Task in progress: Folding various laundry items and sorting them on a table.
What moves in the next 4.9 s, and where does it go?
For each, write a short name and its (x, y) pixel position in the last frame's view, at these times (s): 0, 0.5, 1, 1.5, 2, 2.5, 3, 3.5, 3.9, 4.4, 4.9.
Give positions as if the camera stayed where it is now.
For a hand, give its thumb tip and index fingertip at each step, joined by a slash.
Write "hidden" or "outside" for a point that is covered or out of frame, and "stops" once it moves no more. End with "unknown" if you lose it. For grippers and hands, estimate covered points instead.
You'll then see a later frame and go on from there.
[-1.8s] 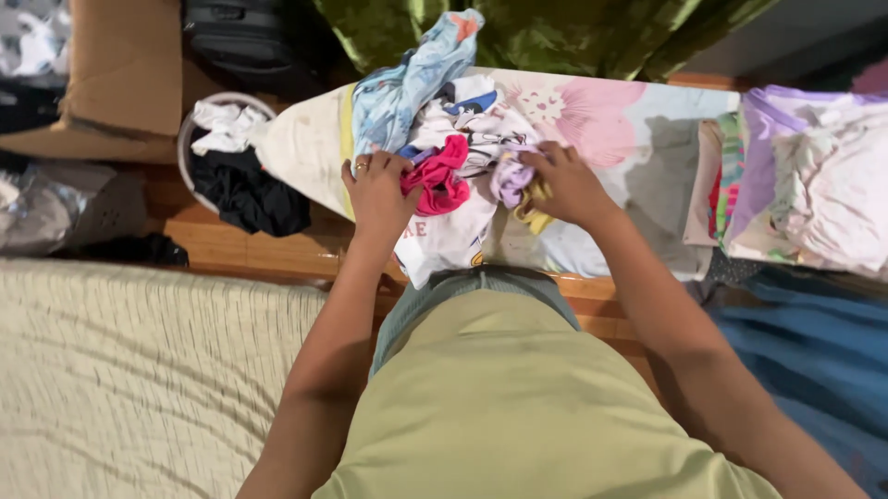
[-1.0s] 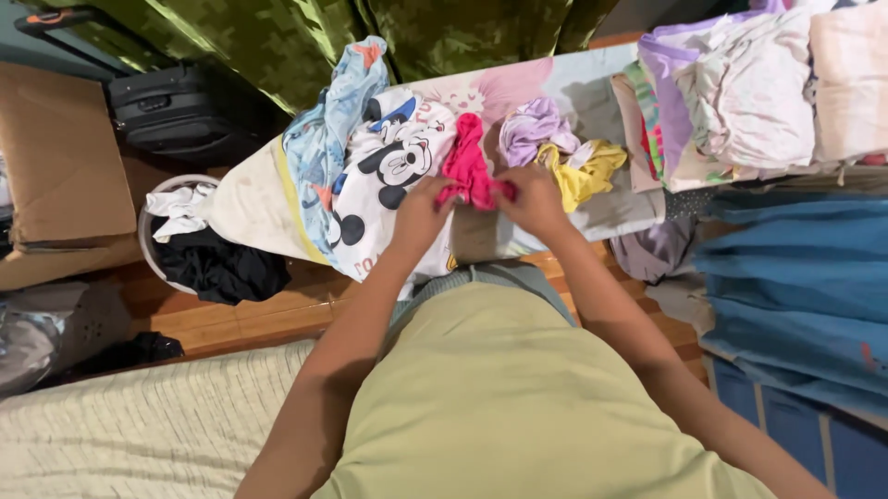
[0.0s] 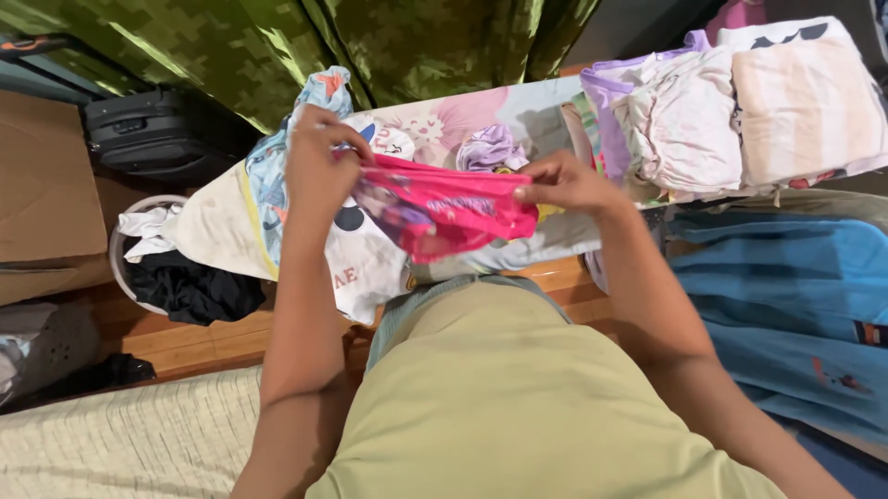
hot pink underwear: (447, 208) (470, 175) (477, 167) (456, 159) (462, 200) (481, 176) (503, 171) (435, 157) (453, 169) (464, 158) (472, 150)
left hand: (344, 158)/(364, 150) (402, 136)/(404, 130) (437, 207)/(421, 193) (447, 152)/(455, 132) (469, 186)/(462, 180) (414, 161)/(417, 159) (438, 177)/(437, 167) (410, 121)/(408, 117) (419, 140)/(426, 125) (460, 168)/(451, 149) (460, 145)/(472, 105)
right hand: (519, 197)/(513, 199) (538, 152)/(549, 171) (521, 184)/(525, 169) (490, 177)/(492, 163) (496, 185)/(497, 164) (527, 189)/(533, 181) (569, 142)/(581, 143) (499, 250)/(493, 249) (491, 187)/(480, 184) (492, 152)/(476, 134) (466, 201)/(461, 183)

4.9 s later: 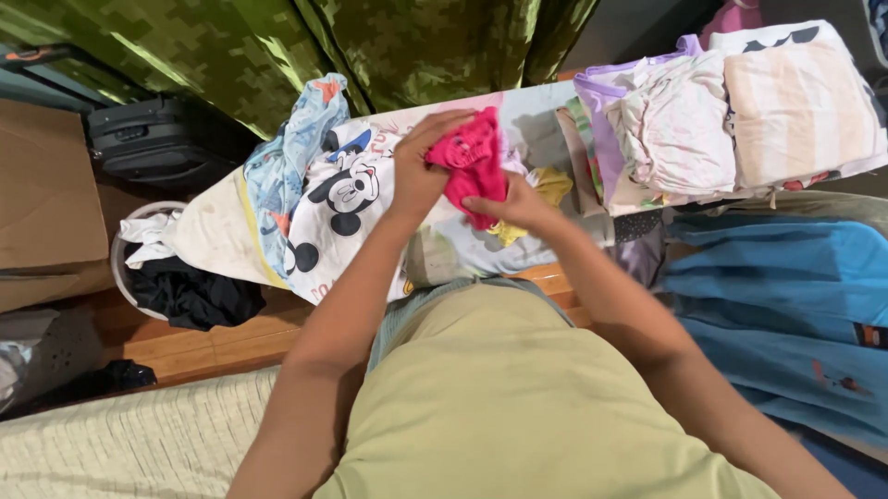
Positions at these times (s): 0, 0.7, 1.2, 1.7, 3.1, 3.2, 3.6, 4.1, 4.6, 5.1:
hot pink underwear: (473, 164) (473, 172) (450, 166) (469, 175) (431, 204) stops
yellow underwear: (541, 194) (541, 194) (541, 194) (541, 194) (512, 181) (524, 185) (524, 169) (485, 154) (495, 176) (477, 181)
left hand: (460, 155)/(472, 116) (458, 205)/(464, 203) (413, 154)/(436, 133) (472, 184)/(460, 146) (499, 213)/(497, 177) (488, 206)/(502, 188) (446, 162)/(452, 159) (487, 158)/(498, 151) (422, 168)/(425, 163) (402, 126)/(412, 114)
right hand: (467, 210)/(461, 192) (505, 152)/(496, 150) (465, 201)/(463, 195) (475, 177)/(479, 168) (508, 185)/(512, 176) (518, 173)/(518, 171) (566, 133)/(579, 142) (515, 145)/(527, 127) (566, 159)/(565, 161) (520, 253)/(521, 242)

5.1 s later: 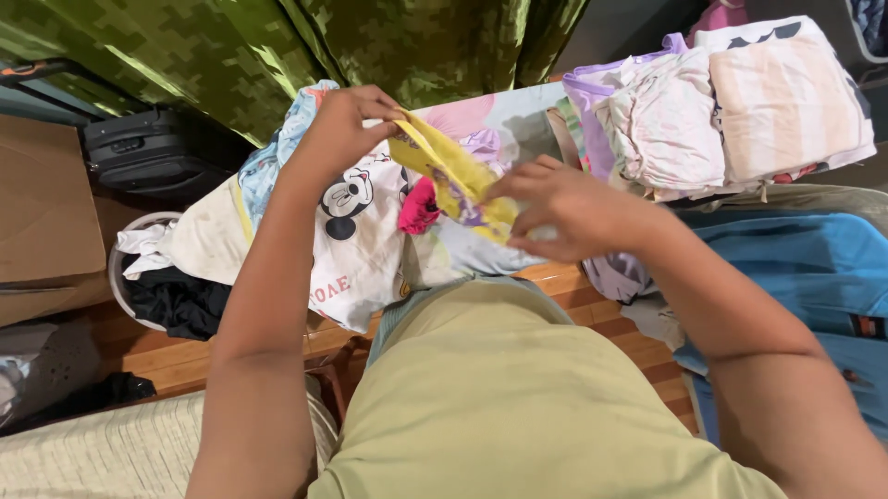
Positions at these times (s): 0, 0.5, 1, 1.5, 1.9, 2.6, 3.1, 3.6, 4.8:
yellow underwear: (455, 176) (484, 178) (486, 178) (472, 171) (489, 180) (451, 163) (474, 160) (464, 158) (442, 192)
lavender underwear: (484, 148) (484, 148) (484, 148) (484, 148) (484, 148) (484, 148) (484, 148) (484, 148) (478, 166)
left hand: (395, 128)/(405, 115) (448, 154)/(449, 142) (481, 191)/(467, 125) (460, 152)/(472, 109) (483, 213)/(476, 140) (429, 160)/(455, 144) (465, 175)/(474, 164) (456, 172)/(452, 142) (436, 203)/(436, 164)
right hand: (514, 252)/(514, 242) (515, 179)/(500, 175) (521, 174)/(501, 158) (470, 204)/(471, 170) (491, 169)/(484, 172) (469, 173)/(468, 166) (465, 167)/(478, 160) (470, 173)/(472, 159) (493, 179)/(485, 159)

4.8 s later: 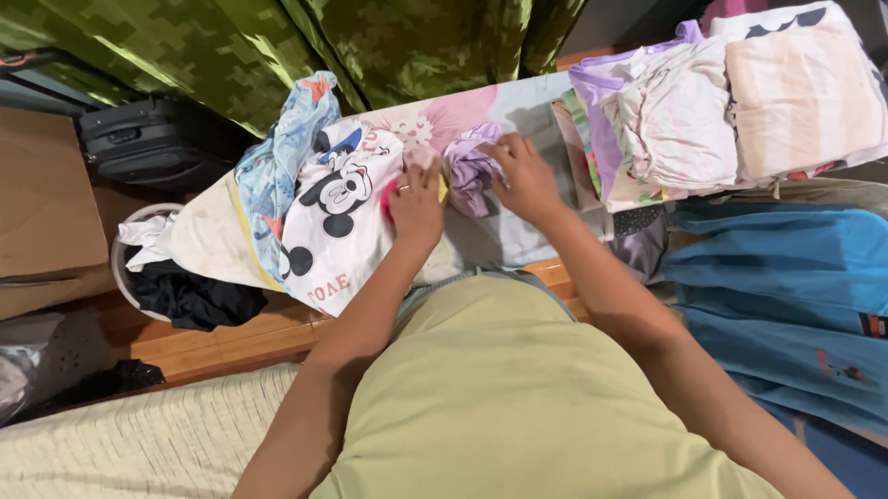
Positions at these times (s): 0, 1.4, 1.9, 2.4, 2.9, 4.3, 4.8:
yellow underwear: (441, 187) (443, 215) stops
lavender underwear: (472, 166) (497, 230) (481, 224) (514, 259) (470, 227) (493, 185) (504, 190)
left hand: (435, 199)/(434, 159) (438, 194)/(455, 181) (429, 210)/(413, 197) (450, 203)/(454, 195) (397, 153)/(398, 138) (482, 174)/(494, 126) (479, 214)/(489, 177)
right hand: (492, 175)/(483, 154) (532, 205)/(520, 190) (549, 210)/(556, 199) (565, 207)/(577, 210) (568, 265)/(548, 258) (477, 214)/(477, 177) (523, 163)/(510, 171)

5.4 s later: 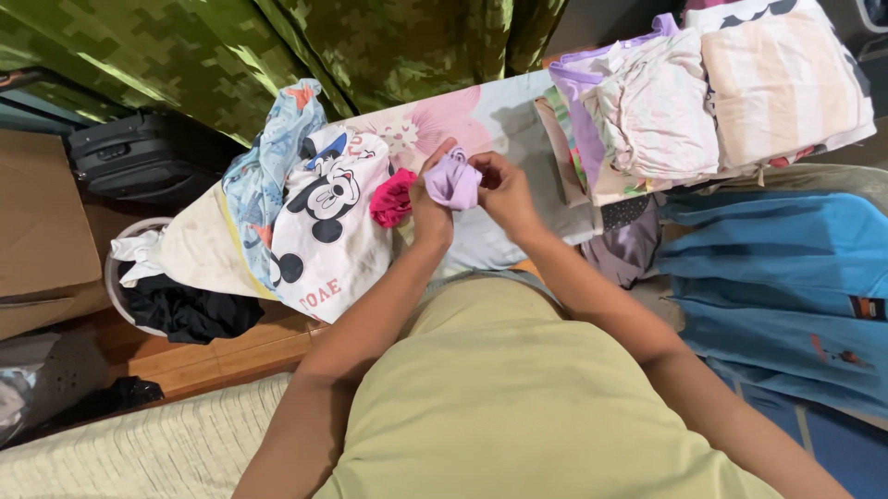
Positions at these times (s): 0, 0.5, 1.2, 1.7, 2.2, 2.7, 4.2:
hot pink underwear: (393, 198) (393, 198) (393, 198) (393, 198) (384, 199) (508, 198) hidden
yellow underwear: hidden hidden hidden hidden (449, 181) (527, 158) (532, 175)
lavender underwear: (452, 180) (464, 184) (456, 166) (475, 178) (526, 166) hidden hidden
white Mickey Mouse print cloth: (329, 211) (329, 211) (329, 211) (329, 211) (329, 211) (329, 211) (434, 237)
left hand: (435, 168)/(448, 143) (457, 174)/(463, 145) (460, 172)/(458, 134) (480, 177)/(478, 148) (465, 190)/(446, 146) (503, 221)/(505, 165) (272, 297)/(269, 286)
right hand: (464, 181)/(466, 166) (467, 180)/(467, 163) (475, 173)/(470, 163) (492, 168)/(487, 158) (528, 162)/(525, 155) (511, 221)/(514, 165) (582, 149)/(580, 140)

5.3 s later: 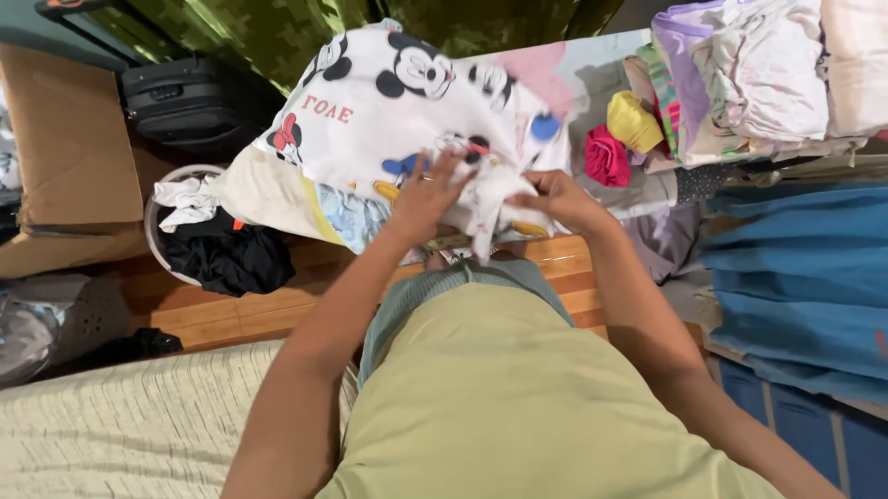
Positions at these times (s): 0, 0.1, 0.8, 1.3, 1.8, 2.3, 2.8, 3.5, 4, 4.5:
white Mickey Mouse print cloth: (416, 132) (417, 132) (376, 143) (351, 146) (375, 164) (382, 145) (361, 160) (341, 163) hidden hidden
left hand: (448, 216)/(475, 169) (453, 211)/(470, 173) (306, 153)/(316, 171) (271, 179)/(294, 192) (269, 181)/(273, 205) (341, 162)/(371, 173) (226, 187)/(259, 225) (188, 204)/(210, 207) unknown
right hand: (512, 198)/(507, 192) (522, 179)/(515, 168) (597, 90)/(591, 82) (480, 143)/(475, 155) (503, 175)/(496, 158) (460, 178)/(444, 162) (502, 129)/(490, 126) (516, 92)/(494, 88) unknown

